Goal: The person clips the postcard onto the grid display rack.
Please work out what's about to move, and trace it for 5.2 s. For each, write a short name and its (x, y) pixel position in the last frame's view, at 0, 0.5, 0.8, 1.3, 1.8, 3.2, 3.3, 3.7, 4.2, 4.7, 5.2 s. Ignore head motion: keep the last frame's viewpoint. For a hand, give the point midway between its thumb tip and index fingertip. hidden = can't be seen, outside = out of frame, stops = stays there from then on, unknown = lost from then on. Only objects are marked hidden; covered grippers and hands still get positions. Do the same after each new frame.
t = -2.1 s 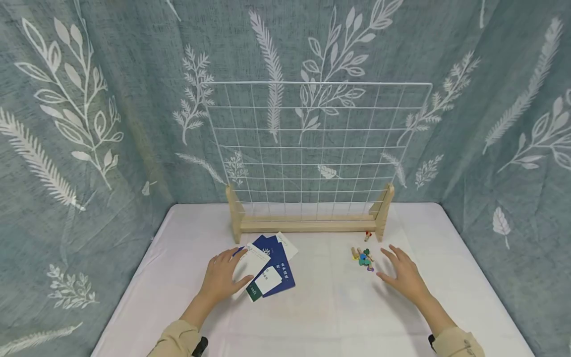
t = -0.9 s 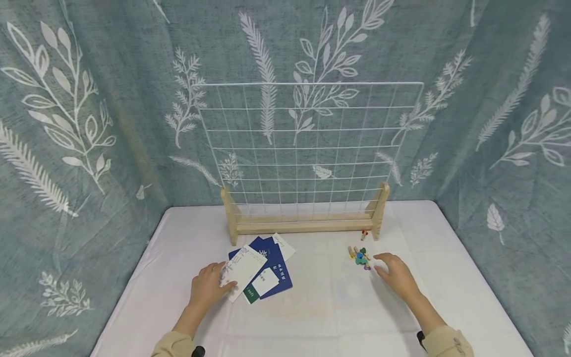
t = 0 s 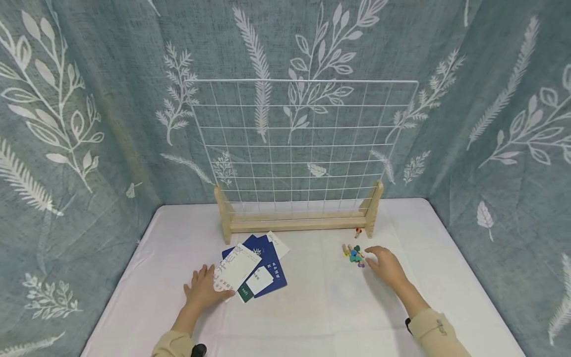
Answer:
white postcard with Chinese text: (237, 269) (237, 267) (239, 268) (238, 268) (241, 273) (260, 251) (261, 250) (265, 245) (266, 242) (270, 243) (270, 238)
wooden clip with yellow heart: (346, 251) (346, 251) (346, 251) (346, 251) (346, 251) (345, 250) (344, 250) (341, 249) (337, 248) (332, 247) (330, 249)
left hand: (214, 276) (215, 276) (216, 275) (215, 272) (213, 271) (235, 257) (236, 256) (241, 251) (241, 244) (243, 245) (246, 244)
right hand: (352, 253) (347, 249) (343, 250) (341, 247) (337, 248) (332, 249) (332, 250) (331, 248) (326, 246) (321, 242) (322, 245)

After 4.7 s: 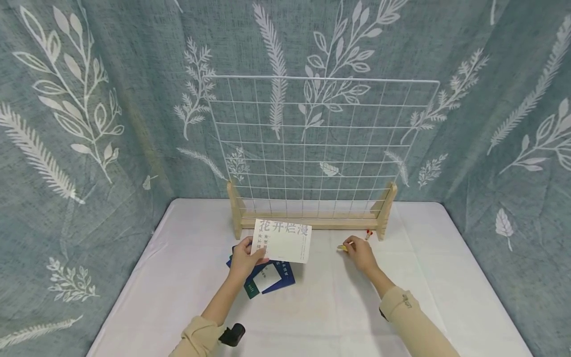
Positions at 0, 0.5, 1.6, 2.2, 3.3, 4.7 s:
white postcard with Chinese text: (282, 240) (282, 235) (276, 235) (274, 225) (263, 197) (238, 156)
wooden clip with yellow heart: (343, 248) (341, 250) (337, 238) (337, 235) (333, 218) (313, 191)
left hand: (254, 242) (257, 241) (251, 226) (249, 215) (236, 187) (208, 147)
right hand: (331, 242) (332, 246) (327, 239) (326, 234) (319, 218) (304, 191)

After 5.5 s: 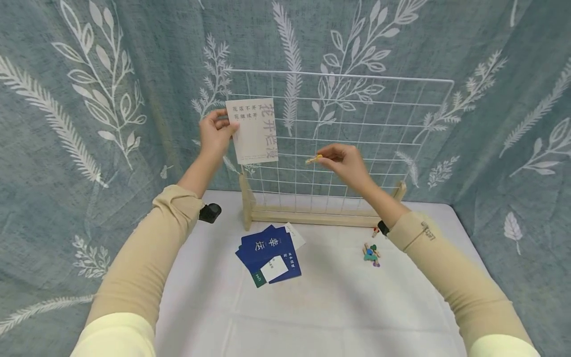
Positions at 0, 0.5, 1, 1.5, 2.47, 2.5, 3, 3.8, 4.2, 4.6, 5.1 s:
white postcard with Chinese text: (253, 131) (256, 123) (254, 116) stops
wooden clip with yellow heart: (314, 159) (302, 128) (297, 107) (287, 85) (277, 85) stops
left hand: (227, 121) (229, 111) (228, 104) (226, 105) (227, 106) (227, 106) (228, 104) (230, 102) (227, 104) stops
right hand: (305, 159) (292, 127) (289, 106) (281, 87) (273, 84) (273, 84) (269, 85) (276, 85) (278, 90) (282, 94) (287, 101)

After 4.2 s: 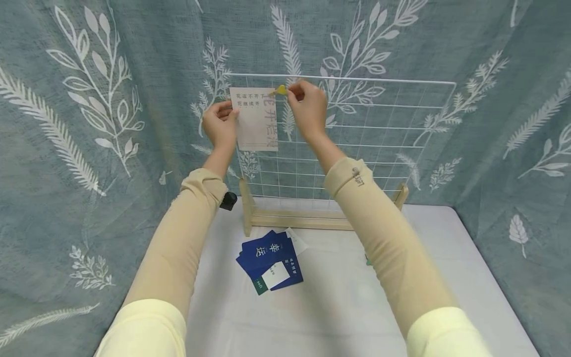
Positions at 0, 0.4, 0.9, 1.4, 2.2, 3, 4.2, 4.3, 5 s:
left hand: (226, 108) (224, 106) (222, 106) (220, 112) (231, 125) (247, 152) (264, 200) (264, 204) (263, 227)
right hand: (278, 94) (282, 98) (287, 104) (290, 112) (302, 130) (305, 160) (316, 207) (318, 211) (339, 232)

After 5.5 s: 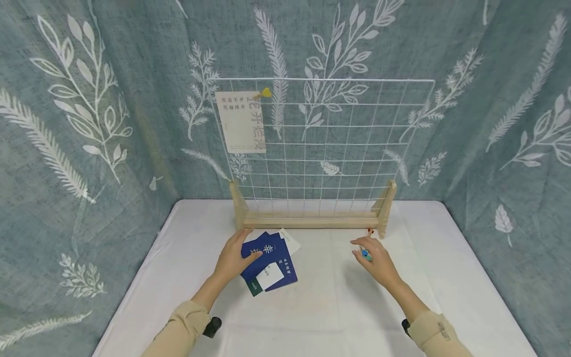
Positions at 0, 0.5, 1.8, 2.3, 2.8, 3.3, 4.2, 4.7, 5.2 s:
left hand: (247, 238) (248, 244) (251, 244) (250, 250) (246, 249) (245, 249) (239, 254) (234, 249) (238, 252)
right hand: (339, 244) (342, 254) (352, 254) (353, 253) (349, 249) (354, 249) (361, 250) stops

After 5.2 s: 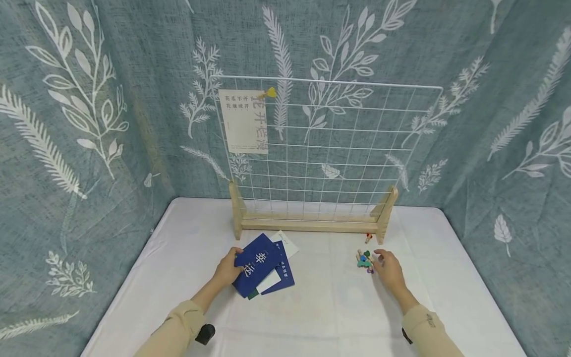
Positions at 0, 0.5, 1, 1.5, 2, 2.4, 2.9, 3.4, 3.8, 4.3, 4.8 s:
blue postcard with two large white characters: (255, 265) (264, 264) (276, 260) (282, 259) (286, 263) (281, 261) (284, 256) (294, 249) (295, 238) (302, 222) (306, 210)
wooden clip with dark green ornament: (367, 254) (367, 254) (370, 253) (372, 258) (374, 258) (378, 255) (377, 248) (367, 244) (364, 233) (355, 219) (350, 207)
left hand: (234, 255) (242, 260) (253, 257) (259, 256) (264, 261) (259, 262) (264, 257) (273, 250) (275, 240) (282, 225) (285, 213)
right hand: (361, 255) (354, 247) (355, 250) (357, 253) (359, 254) (362, 251) (362, 247) (353, 239) (350, 227) (341, 215) (336, 203)

